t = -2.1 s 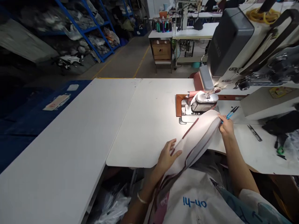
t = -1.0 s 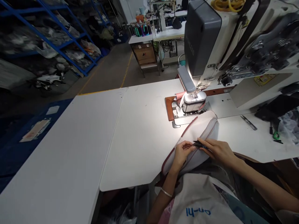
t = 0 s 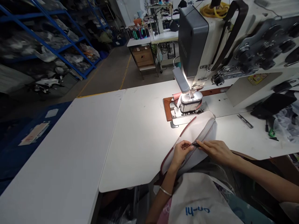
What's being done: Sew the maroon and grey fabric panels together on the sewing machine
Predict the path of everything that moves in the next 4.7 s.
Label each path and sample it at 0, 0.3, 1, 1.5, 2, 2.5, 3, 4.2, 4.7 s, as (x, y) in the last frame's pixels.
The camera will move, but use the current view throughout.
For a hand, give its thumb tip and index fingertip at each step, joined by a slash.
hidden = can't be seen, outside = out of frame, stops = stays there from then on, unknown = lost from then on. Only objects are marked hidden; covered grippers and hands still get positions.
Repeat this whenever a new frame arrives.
maroon and grey fabric piece: (191, 141) (190, 142) (193, 141) (193, 141) (194, 141) (195, 142) (195, 143) (194, 147) (193, 146)
blue thread snips: (199, 146) (206, 137) (208, 142) (208, 142) (213, 138) (215, 138) (215, 139) (218, 139) (219, 138)
left hand: (194, 147)/(192, 146) (198, 146)/(196, 142) (201, 141)/(201, 143) (201, 141)/(201, 143) (202, 142)/(201, 144) (207, 136)/(207, 139) (206, 136)/(207, 139) (204, 140)/(205, 143) (211, 137)/(210, 138)
right hand: (202, 148)/(197, 142) (205, 139)/(204, 134) (209, 144)/(211, 143) (213, 143)/(213, 146) (214, 141)/(215, 139) (216, 140)/(219, 140) (216, 141)/(220, 142) (217, 141)/(217, 137) (218, 140)/(219, 137)

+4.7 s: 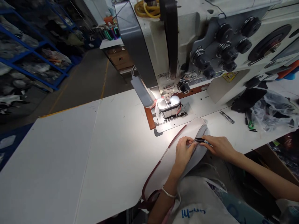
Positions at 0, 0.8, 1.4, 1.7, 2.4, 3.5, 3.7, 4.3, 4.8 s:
maroon and grey fabric piece: (178, 156) (178, 157) (174, 162) (174, 161) (174, 161) (180, 168) stops
left hand: (195, 143)/(194, 143) (197, 144)/(194, 144) (196, 147)/(193, 143) (197, 142)/(194, 141) (198, 143)/(195, 142) (202, 143)/(199, 144) stops

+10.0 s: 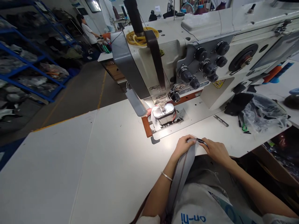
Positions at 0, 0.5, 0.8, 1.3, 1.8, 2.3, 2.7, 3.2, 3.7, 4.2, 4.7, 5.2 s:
maroon and grey fabric piece: (180, 174) (180, 175) (181, 175) (173, 190) (171, 188) (178, 209) (158, 197) (165, 191) (177, 191) (178, 194) (177, 186) (180, 187)
blue thread snips: (203, 142) (202, 141) (210, 136) (218, 134) stops
left hand: (195, 142)/(196, 141) (195, 142)/(197, 141) (196, 145)/(195, 140) (174, 171)/(177, 155) (161, 192)/(162, 174) (183, 222)/(190, 189) (163, 180)/(167, 168) (171, 191)/(170, 185) (181, 191)/(173, 197) (183, 191)/(180, 188) (179, 187)/(172, 194) (176, 187)/(174, 192)
right hand: (201, 145)/(204, 143) (201, 144)/(203, 142) (206, 138)/(210, 136) (195, 152)/(184, 148) (191, 157)/(194, 157) (178, 124)/(180, 131) (186, 150)/(187, 154) (185, 204)/(183, 198) (203, 187)/(206, 195) (193, 207)/(197, 219) (207, 148)/(206, 154) (217, 145)/(221, 157)

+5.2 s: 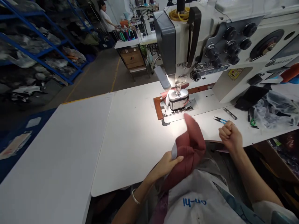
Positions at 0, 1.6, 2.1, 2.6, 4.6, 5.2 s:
maroon and grey fabric piece: (185, 157) (192, 149) (187, 159) (148, 167) (178, 157) (181, 150)
left hand: (183, 155)/(180, 160) (190, 169)/(189, 148) (172, 154)/(172, 160) (151, 152)/(148, 158) (176, 139)/(178, 143) (178, 131)/(180, 132)
right hand: (223, 126)/(225, 136) (204, 145)/(203, 148) (204, 144)/(202, 151) (261, 132)/(261, 135) (249, 172)/(251, 177) (205, 143)/(203, 150)

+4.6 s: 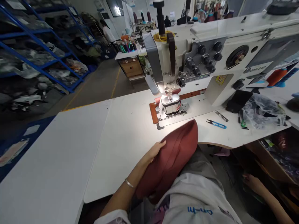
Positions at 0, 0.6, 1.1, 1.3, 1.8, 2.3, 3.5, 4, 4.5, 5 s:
maroon and grey fabric piece: (171, 159) (173, 151) (173, 151) (172, 151) (173, 151) (173, 151) (172, 153) (172, 153) (170, 152) (170, 148)
left hand: (168, 141)/(171, 145) (170, 134)/(173, 135) (169, 133)/(172, 134) (170, 133)/(173, 135) (169, 133)/(172, 135) (170, 134)/(172, 137) (170, 134)/(172, 139) (170, 134)/(172, 136) stops
right hand: (241, 172)/(243, 178) (194, 144)/(193, 151) (182, 146)/(183, 150) (181, 147)/(182, 148) (201, 139)/(197, 150) (190, 138)/(189, 145) (187, 130)/(188, 132) (187, 130)/(187, 132) (189, 127)/(189, 130) (191, 121)/(190, 126)

